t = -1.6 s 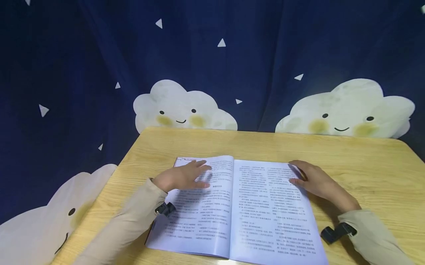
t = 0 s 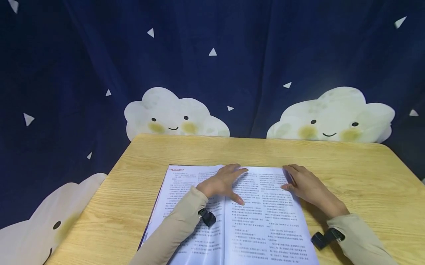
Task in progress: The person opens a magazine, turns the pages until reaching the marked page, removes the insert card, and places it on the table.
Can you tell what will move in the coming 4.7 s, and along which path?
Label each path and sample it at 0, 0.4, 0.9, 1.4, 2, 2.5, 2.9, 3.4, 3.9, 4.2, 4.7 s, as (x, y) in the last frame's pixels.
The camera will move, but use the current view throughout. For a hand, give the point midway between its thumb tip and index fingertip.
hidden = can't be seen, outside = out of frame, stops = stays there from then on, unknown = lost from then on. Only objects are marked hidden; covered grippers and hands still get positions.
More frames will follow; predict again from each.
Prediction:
left hand: (247, 186) (247, 185) (247, 185) (247, 180) (246, 178) (246, 173) (245, 179) (248, 180) (246, 184) (240, 185) (232, 190)
right hand: (284, 176) (285, 173) (287, 173) (291, 173) (295, 179) (295, 176) (287, 179) stops

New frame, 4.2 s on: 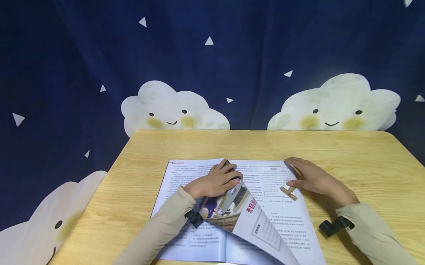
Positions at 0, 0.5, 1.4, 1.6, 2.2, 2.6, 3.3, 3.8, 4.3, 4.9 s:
left hand: (241, 179) (233, 185) (230, 188) (231, 188) (234, 184) (235, 180) (241, 173) (241, 173) (241, 171) (239, 169)
right hand: (288, 172) (287, 172) (285, 171) (284, 169) (284, 171) (285, 171) (286, 167) (288, 163) (292, 159) (294, 152)

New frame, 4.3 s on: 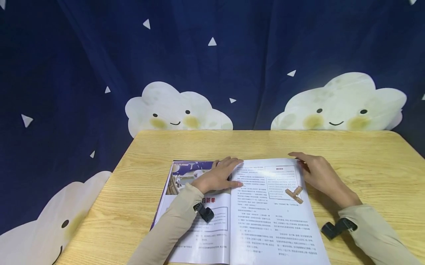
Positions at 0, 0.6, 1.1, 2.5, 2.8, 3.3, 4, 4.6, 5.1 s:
left hand: (244, 171) (242, 169) (242, 167) (245, 171) (246, 172) (235, 176) (234, 179) (233, 180) (233, 177)
right hand: (296, 159) (297, 152) (302, 150) (293, 162) (295, 164) (293, 167) stops

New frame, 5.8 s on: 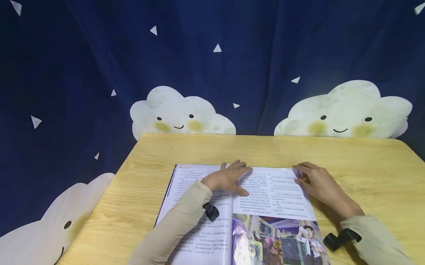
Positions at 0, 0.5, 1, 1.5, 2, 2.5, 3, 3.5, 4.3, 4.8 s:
left hand: (252, 181) (253, 185) (253, 183) (253, 181) (252, 174) (252, 170) (251, 177) (251, 180) (241, 191) (232, 191)
right hand: (296, 172) (298, 169) (302, 167) (304, 166) (306, 161) (300, 168) (295, 172) stops

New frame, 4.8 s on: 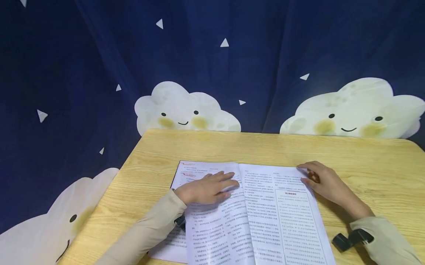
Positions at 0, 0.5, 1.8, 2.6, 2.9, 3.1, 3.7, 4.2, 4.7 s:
left hand: (236, 189) (237, 196) (261, 174) unknown

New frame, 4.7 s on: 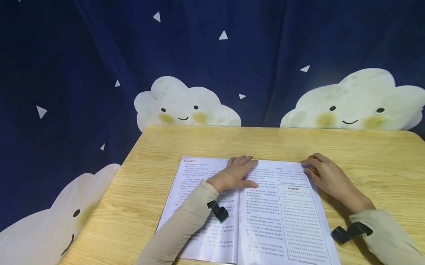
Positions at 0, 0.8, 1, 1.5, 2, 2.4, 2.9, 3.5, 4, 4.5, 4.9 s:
left hand: (260, 173) (260, 173) (260, 172) (260, 166) (261, 163) (260, 170) (261, 173) (256, 178) (247, 186) (240, 186) (216, 190)
right hand: (305, 167) (306, 164) (306, 163) (309, 155) (316, 151) (308, 157) (303, 164) stops

